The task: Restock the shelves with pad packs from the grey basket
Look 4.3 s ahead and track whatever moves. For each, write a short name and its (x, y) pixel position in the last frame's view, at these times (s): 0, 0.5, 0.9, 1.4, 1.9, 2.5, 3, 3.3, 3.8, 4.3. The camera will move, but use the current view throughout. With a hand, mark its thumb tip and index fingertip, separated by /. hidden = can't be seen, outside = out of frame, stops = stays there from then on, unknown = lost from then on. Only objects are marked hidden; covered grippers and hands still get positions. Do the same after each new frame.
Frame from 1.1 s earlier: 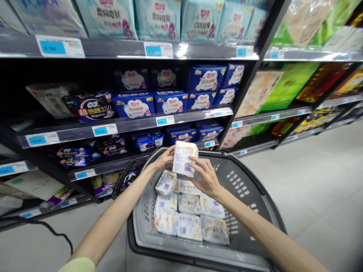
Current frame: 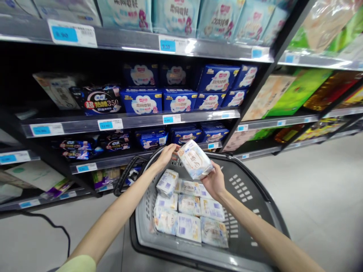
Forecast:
white pad pack: (195, 159) (196, 161) (184, 165) (86, 128) (49, 102) (62, 103) (62, 102) (50, 97) (50, 97) hidden
left hand: (179, 144)/(181, 149) (185, 152)/(187, 151) (183, 165)/(182, 152) (70, 134)/(65, 106) (33, 97)/(29, 79) (55, 115)/(48, 83) (55, 105)/(50, 82) (67, 118)/(82, 109) (179, 179)/(182, 177) (163, 194)/(178, 174)
right hand: (210, 160)/(201, 157) (202, 165)/(205, 155) (193, 175)/(196, 156) (199, 176)/(196, 159) (195, 182)/(190, 168) (193, 183)/(188, 170) (191, 186)/(184, 176) (192, 186)/(185, 178) (195, 190)/(192, 184) (195, 193)/(194, 186)

